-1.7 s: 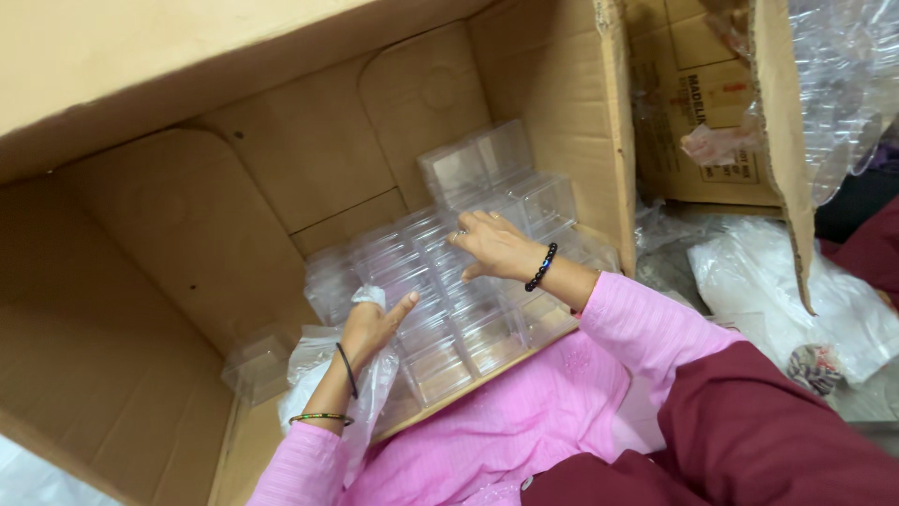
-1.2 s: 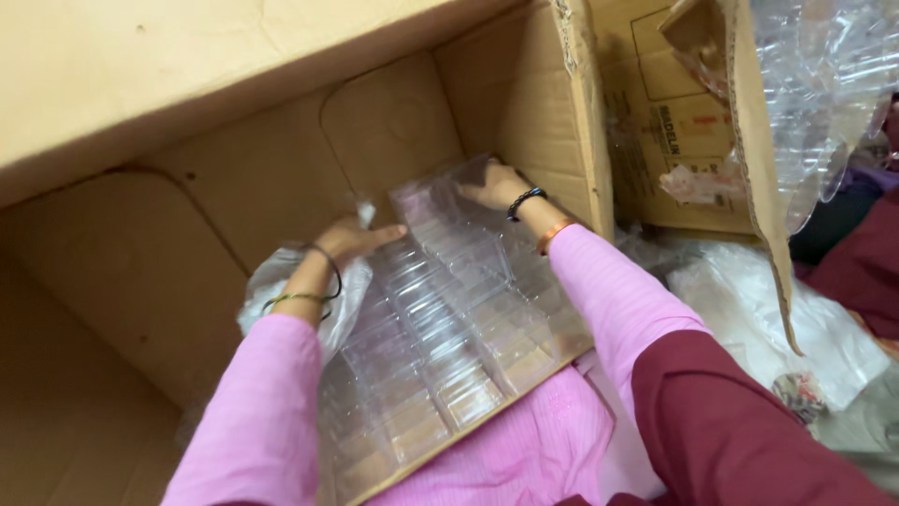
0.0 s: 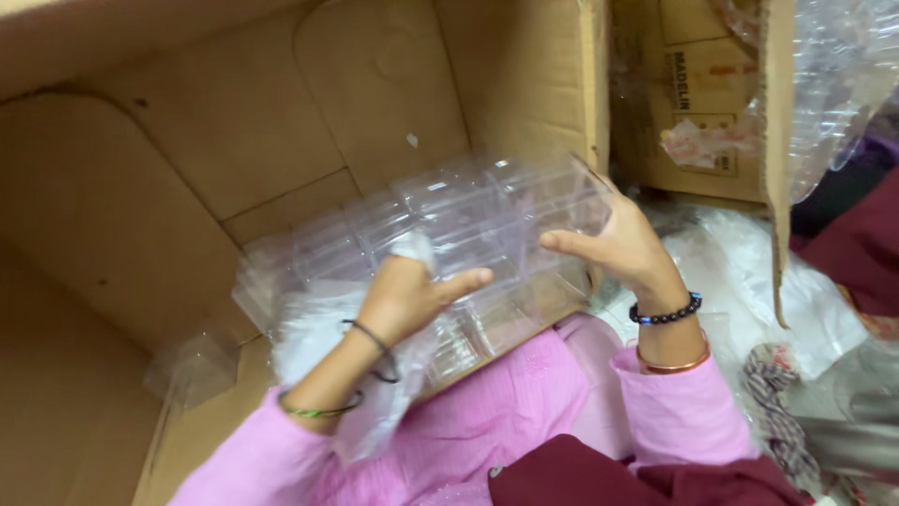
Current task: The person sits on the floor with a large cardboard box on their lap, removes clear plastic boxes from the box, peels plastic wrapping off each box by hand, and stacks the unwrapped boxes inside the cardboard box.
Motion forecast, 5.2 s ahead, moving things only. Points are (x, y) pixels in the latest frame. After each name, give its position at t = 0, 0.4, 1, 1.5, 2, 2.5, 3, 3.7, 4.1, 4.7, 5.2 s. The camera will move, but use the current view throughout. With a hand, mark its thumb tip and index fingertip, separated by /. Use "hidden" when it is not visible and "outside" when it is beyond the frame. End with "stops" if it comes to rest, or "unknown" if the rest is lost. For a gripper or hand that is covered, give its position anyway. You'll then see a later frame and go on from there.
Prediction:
bunch of thin plastic bags: (351, 351) (424, 366) (407, 351) (403, 368) (196, 444) (211, 413) (215, 416) (166, 472) (242, 503) (253, 478) (281, 459)
clear plastic box: (471, 239) (487, 259) (489, 244) (494, 251) (479, 249) stops
clear plastic box: (562, 208) (556, 231) (539, 214) (545, 214) stops
clear plastic box: (192, 370) (192, 370) (192, 370) (192, 370) (192, 370) (192, 370) (184, 356) (134, 362) (292, 370) (290, 359) (303, 350)
clear plastic box: (270, 288) (270, 288) (270, 288) (270, 288) (231, 338) (278, 303) stops
left hand: (488, 275)/(443, 266) (505, 285)/(454, 320) (512, 271)/(469, 288) (494, 279)/(448, 300) (241, 340)/(214, 324) (272, 316)/(240, 330) (143, 321)/(141, 345) (85, 361)/(156, 364) (269, 354)/(282, 373) (290, 372)/(276, 359) (295, 350)/(271, 330)
right hand: (542, 240)/(555, 160) (548, 248)/(558, 191) (529, 225)/(556, 193) (536, 224)/(587, 201) (558, 222)/(590, 198) (519, 232)/(542, 209) (156, 336)/(223, 303) (127, 393)/(169, 291) (295, 402)/(297, 290) (305, 383)/(319, 300) (328, 345)/(335, 298)

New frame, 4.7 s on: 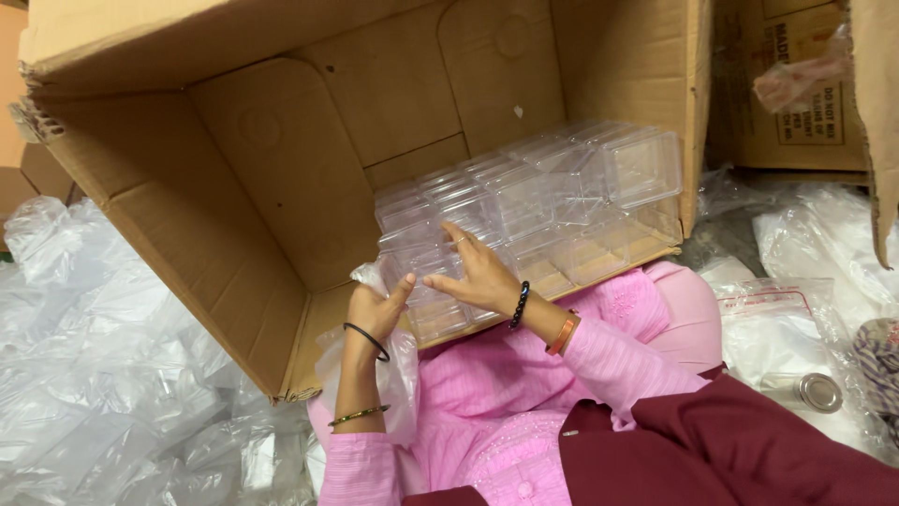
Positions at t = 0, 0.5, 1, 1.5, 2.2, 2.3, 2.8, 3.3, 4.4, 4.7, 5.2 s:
bunch of thin plastic bags: (377, 358) (393, 358) (352, 384) (380, 387) (394, 391) (417, 393) (438, 408) (436, 438) (436, 440) (436, 452) (435, 453)
clear plastic box: (576, 190) (576, 190) (576, 190) (577, 191) (495, 256) (477, 324) (476, 345) (479, 385) (491, 413) (494, 425) (469, 418)
left hand: (414, 276)/(399, 273) (413, 270)/(393, 256) (371, 319)/(358, 311) (405, 330)/(392, 320) (426, 344)/(406, 307) (440, 365)/(416, 295) (467, 374)/(425, 304) (505, 437)/(439, 325) (523, 462)/(458, 352) (510, 477)/(458, 356) (482, 432)/(440, 353)
right hand: (427, 283)/(442, 221) (443, 262)/(452, 226) (562, 217)/(581, 153) (597, 214)/(546, 170) (508, 255)/(488, 218) (496, 289)/(474, 264) (490, 384)/(482, 294) (509, 431)/(500, 335) (535, 456)/(504, 376) (531, 466)/(506, 386) (508, 459)/(477, 374)

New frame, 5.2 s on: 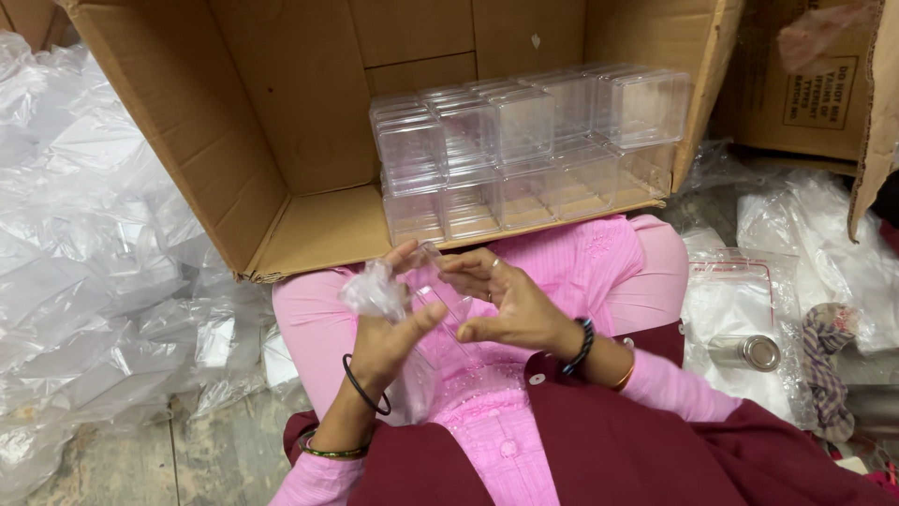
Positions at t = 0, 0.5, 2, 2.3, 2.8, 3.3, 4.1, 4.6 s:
bunch of thin plastic bags: (391, 330) (385, 330) (331, 263) (350, 258) (354, 277) (396, 273) (415, 313) (329, 275)
clear plastic box: (428, 292) (425, 298) (534, 136) (553, 121) (574, 115) stops
clear plastic box: (648, 110) (648, 110) (648, 110) (648, 110) (639, 105) (484, 210) (471, 275) (622, 111)
left hand: (439, 313)/(410, 246) (407, 285)/(408, 249) (389, 193)/(347, 171) (379, 195)/(355, 186) (374, 234)/(370, 230) (437, 239)/(418, 195) (441, 253)/(462, 249) (361, 225)/(346, 217)
right hand: (459, 344)/(443, 268) (452, 357)/(434, 273) (503, 154)/(501, 100) (515, 145)/(531, 93) (608, 131)/(657, 80) (504, 237)/(511, 169) (491, 314)/(490, 216) (582, 157)/(575, 83)

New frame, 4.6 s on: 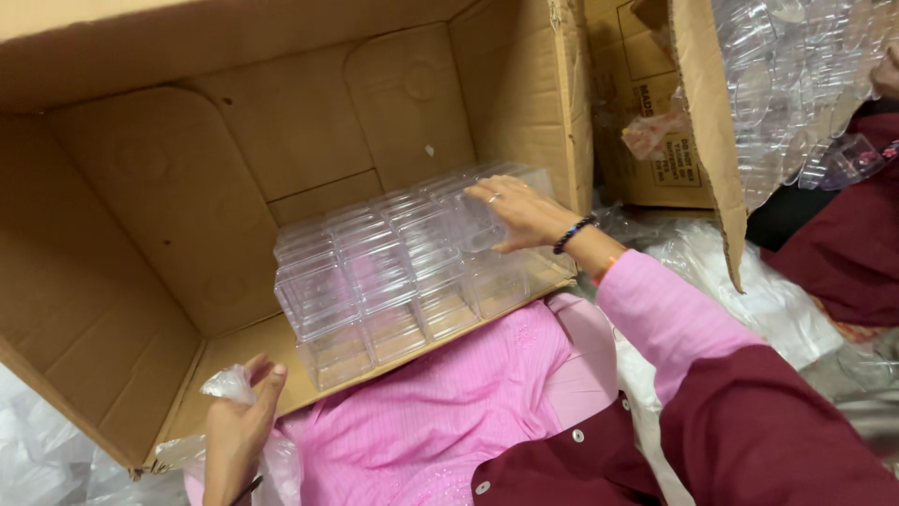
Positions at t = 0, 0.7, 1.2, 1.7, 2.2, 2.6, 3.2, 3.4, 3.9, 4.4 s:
bunch of thin plastic bags: (250, 436) (241, 435) (247, 438) (307, 453) (345, 458) (252, 505) outside outside outside outside
clear plastic box: (517, 208) (530, 206) (528, 196) (493, 311) (375, 412) (423, 397) (359, 468) (356, 463) (365, 481) (349, 475)
left hand: (279, 370)/(265, 360) (271, 393)/(265, 386) (276, 399)/(274, 390) (341, 425)/(339, 376) (377, 421)/(358, 367) (207, 452)/(238, 381) outside/(314, 403) outside/(316, 403) (321, 444)/(358, 406) outside/(317, 401)
right hand: (494, 249)/(469, 188) (529, 220)/(512, 167) (525, 221)/(511, 168) (498, 328)/(483, 289) (395, 446)/(384, 357) (439, 451)/(410, 360) outside/(366, 405) outside/(375, 407) outside/(353, 445) outside/(373, 417)

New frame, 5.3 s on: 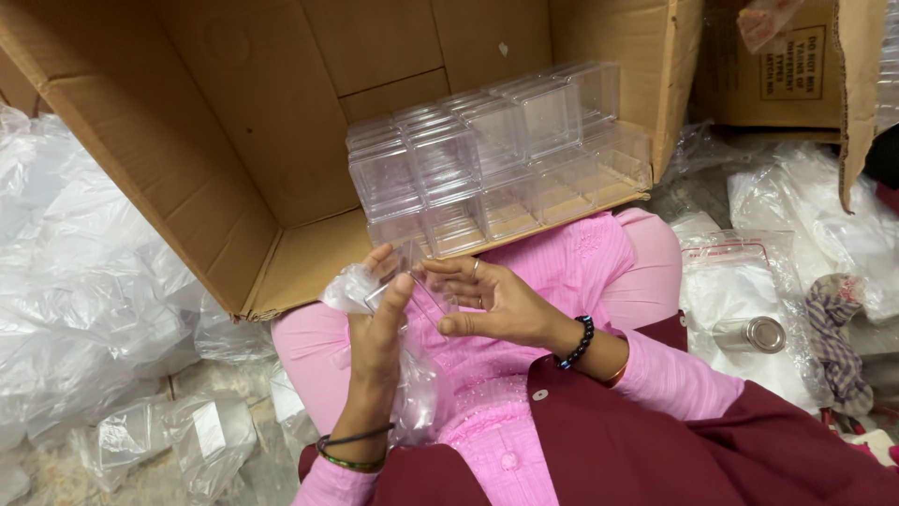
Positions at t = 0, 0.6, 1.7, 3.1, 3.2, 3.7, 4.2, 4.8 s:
bunch of thin plastic bags: (391, 344) (345, 331) (363, 290) (409, 312) (408, 313) (417, 325) (426, 316) (422, 331)
clear plastic box: (417, 292) (508, 221) (521, 155) (504, 144) stops
left hand: (403, 284)/(389, 253) (363, 275)/(348, 261) (383, 217)/(363, 210) (375, 273)/(375, 256) (373, 274)/(372, 258) (413, 280)/(410, 276) (418, 279)/(406, 268) (417, 274)/(414, 282)
right hand: (450, 325)/(430, 266) (524, 236)/(524, 190) (515, 176)/(538, 139) (442, 247)/(441, 237) (473, 219)/(474, 209) (444, 270)/(439, 266) (465, 254)/(454, 257) (444, 267)/(443, 278)

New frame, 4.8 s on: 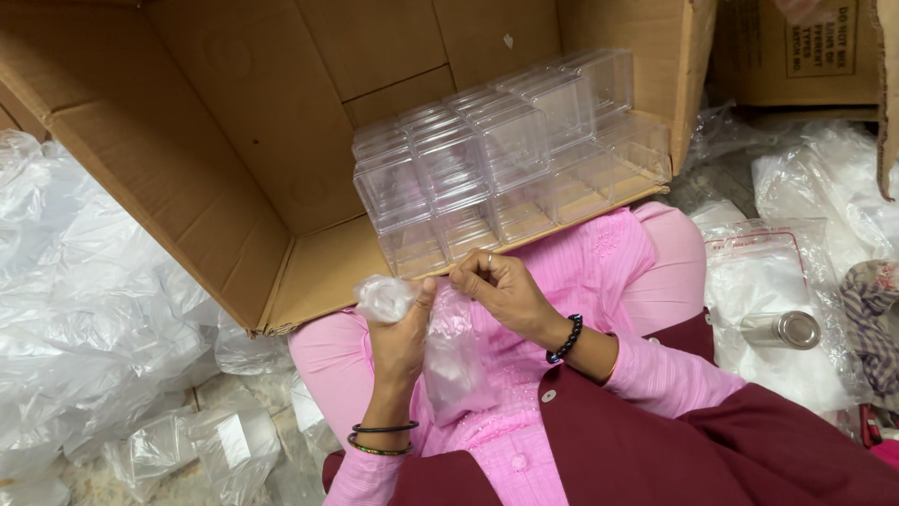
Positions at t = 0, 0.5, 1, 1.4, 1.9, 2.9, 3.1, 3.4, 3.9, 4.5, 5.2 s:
bunch of thin plastic bags: (438, 344) (447, 350) (382, 279) (389, 294) (376, 424) (360, 463) outside outside outside hidden hidden
thin clear plastic bag: hidden (457, 325) (386, 249) (362, 223) (309, 364) (257, 411) (286, 475) (189, 466) (143, 492) stops
bagged box with white insert: (309, 405) (309, 405) (309, 405) (309, 405) (309, 405) (309, 405) (309, 405) (309, 405) (281, 386) (206, 423) (207, 452)
bagged box with white insert: (235, 441) (235, 441) (235, 441) (235, 441) (235, 441) (235, 441) (235, 441) (213, 396) (216, 391) (216, 391) hidden
left hand: (430, 285)/(427, 292) (414, 298)/(424, 299) (362, 208)/(357, 208) (396, 208)/(399, 207) (305, 363)/(312, 364) (297, 416)/(320, 418) (328, 473)/(359, 495) (253, 451)/(232, 478) (325, 401)/(293, 367) (326, 329)/(317, 314) (246, 379)/(244, 374)
right hand: (457, 276)/(458, 287) (465, 260)/(463, 271) (424, 172)/(428, 167) (409, 167)/(412, 169) (373, 333)/(375, 334) (334, 395)/(330, 346) (358, 384)/(347, 347) (367, 377)/(355, 352) (369, 374)/(357, 354) stops

